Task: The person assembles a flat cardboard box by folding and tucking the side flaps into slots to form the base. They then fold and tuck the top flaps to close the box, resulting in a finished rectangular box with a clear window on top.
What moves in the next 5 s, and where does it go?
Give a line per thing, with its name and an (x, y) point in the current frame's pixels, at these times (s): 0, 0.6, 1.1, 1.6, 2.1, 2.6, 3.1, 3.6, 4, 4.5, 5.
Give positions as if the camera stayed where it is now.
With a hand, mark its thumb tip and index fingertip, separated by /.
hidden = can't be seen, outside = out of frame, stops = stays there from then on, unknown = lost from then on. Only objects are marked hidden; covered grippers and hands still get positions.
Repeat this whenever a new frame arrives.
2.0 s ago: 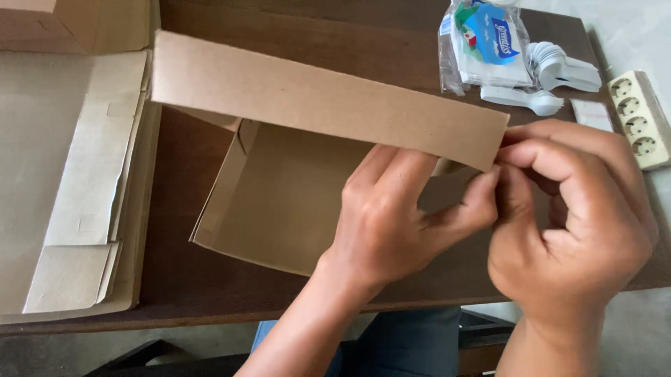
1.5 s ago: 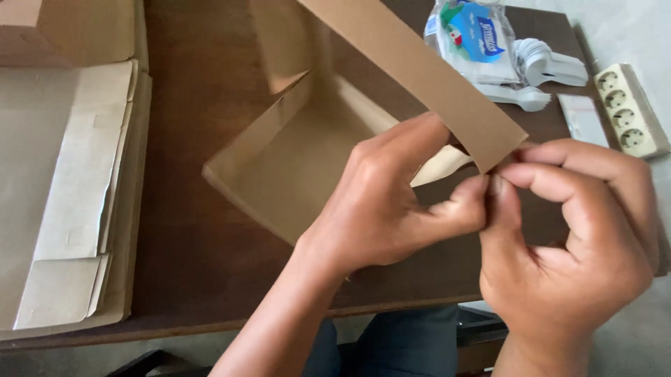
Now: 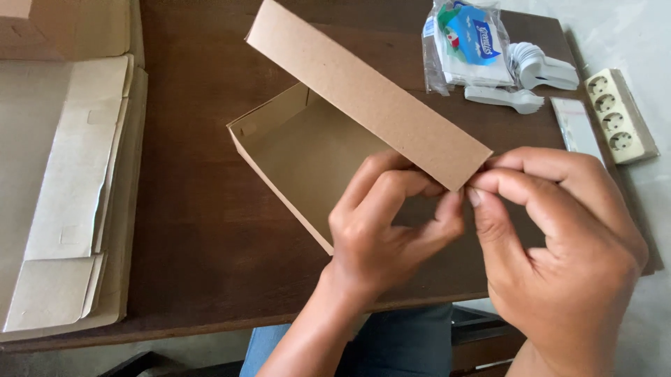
brown cardboard box with clear window: (351, 126) (354, 122) (355, 125) (360, 127) (396, 143) (406, 181) (471, 247) (440, 252) (433, 248) (432, 259) (426, 264)
left hand: (452, 183)/(430, 192) (444, 193)/(423, 179) (450, 193)/(445, 176) (459, 189)/(455, 183) (468, 234)/(549, 170) (316, 124)/(351, 115) (334, 277)/(347, 238) (270, 198)/(286, 182) (281, 194)/(295, 197) (297, 214)/(299, 231) (300, 213)/(300, 228)
right hand: (487, 171)/(481, 177) (481, 174)/(476, 178) (491, 179)/(486, 177) (492, 184)/(484, 181) (541, 144)/(572, 115) (550, 65)/outside (373, 124)/(362, 115) (315, 195)/(309, 192) (322, 198)/(321, 195) (320, 221)/(320, 219) (327, 208)/(325, 220)

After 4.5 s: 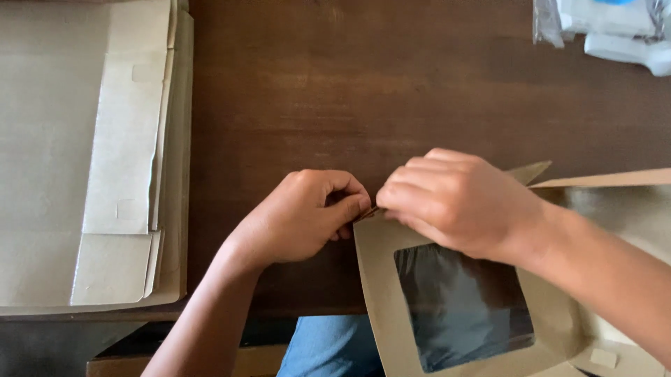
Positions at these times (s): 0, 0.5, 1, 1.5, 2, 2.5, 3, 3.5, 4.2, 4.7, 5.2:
brown cardboard box with clear window: (545, 278) (533, 282) (527, 275) (502, 268) (489, 256) (479, 249) (469, 239) (461, 231) (509, 254) (567, 279) (622, 291)
left hand: (364, 200)/(364, 219) (367, 199)/(366, 216) (368, 204)/(366, 219) (363, 206)/(362, 219) (359, 206)/(369, 221) (355, 210)/(367, 221) (353, 209)/(369, 225) (358, 210)/(372, 221) (358, 238)/(362, 240) (339, 228)/(353, 236) (365, 228)/(353, 237)
right hand: (390, 209)/(392, 209) (401, 195)/(399, 210) (392, 201)/(384, 220) (377, 213)/(378, 217) (373, 214)/(375, 216) (377, 215)/(384, 216) (380, 215)/(389, 220) (375, 214)/(382, 215) (394, 205)/(391, 204) unknown

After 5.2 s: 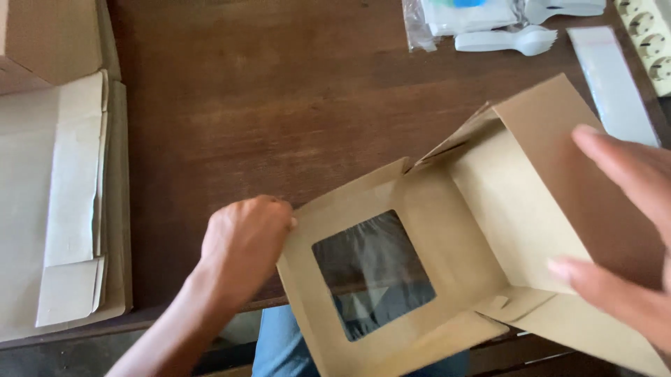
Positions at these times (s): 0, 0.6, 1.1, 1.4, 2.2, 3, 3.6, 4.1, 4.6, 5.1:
brown cardboard box with clear window: (477, 236) (336, 118) (307, 98) (298, 86) (314, 73) (322, 83) (325, 103) (322, 103) stops
left hand: (285, 225)/(278, 235) (257, 28)/outside (256, 145)/(168, 71) (221, 129)/(200, 46) (207, 85)/(213, 71) (210, 80)/(230, 90) (236, 87)/(223, 34) (233, 83)/(233, 37) (187, 140)/(218, 161) (235, 188)/(230, 174)
right hand: (564, 265)/(583, 130) (489, 190)/(511, 138) (344, 217)/(384, 189) (366, 233)/(375, 191) (398, 33)/(398, 41) (398, 61)/(395, 72) (370, 78)/(372, 9) (362, 55)/(365, 3) (422, 97)/(423, 72) (395, 170)/(409, 125)

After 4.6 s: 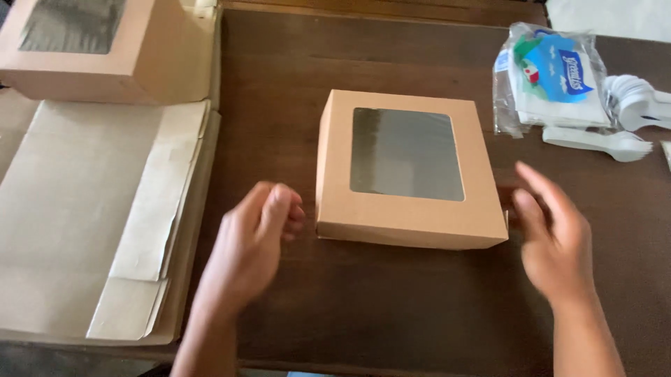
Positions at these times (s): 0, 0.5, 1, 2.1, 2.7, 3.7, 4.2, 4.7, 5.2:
brown cardboard box with clear window: (409, 168) (407, 170) (404, 170) (399, 171) (396, 163) (394, 158) (385, 161) (386, 168) (435, 167)
left hand: (282, 191)/(300, 213) (312, 245)/(311, 230) (322, 243)/(312, 222) (311, 235)/(313, 209) (324, 219)/(308, 178) (336, 102)/(348, 87) (338, 102)/(348, 92) (338, 89)/(344, 80) (409, 226)/(440, 147)
right hand: (521, 196)/(520, 167) (476, 262)/(503, 221) (464, 257)/(490, 223) (462, 252)/(477, 226) (463, 237)/(473, 210) (436, 109)/(458, 75) (508, 171)/(482, 138) (459, 241)/(455, 231) (489, 228)/(475, 190)

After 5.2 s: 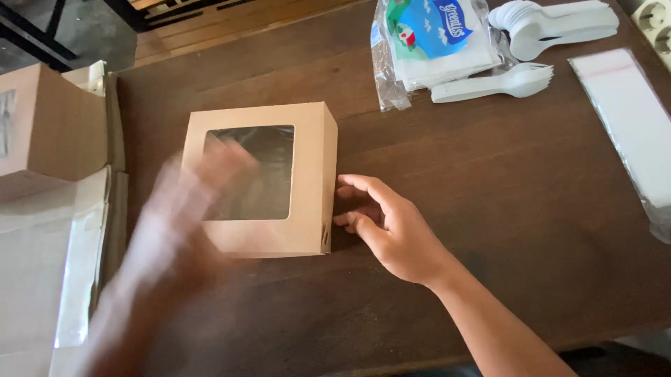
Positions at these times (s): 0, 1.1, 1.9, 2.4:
brown cardboard box with clear window: (260, 178) (226, 200) (194, 233) (161, 251)
left hand: (265, 239)/(242, 161) (276, 256)/(279, 215) (198, 224)/(201, 158) (85, 234)/(149, 169)
right hand: (356, 216)/(339, 181) (311, 254)/(325, 227) (305, 295)/(337, 259) (319, 255)/(329, 220)

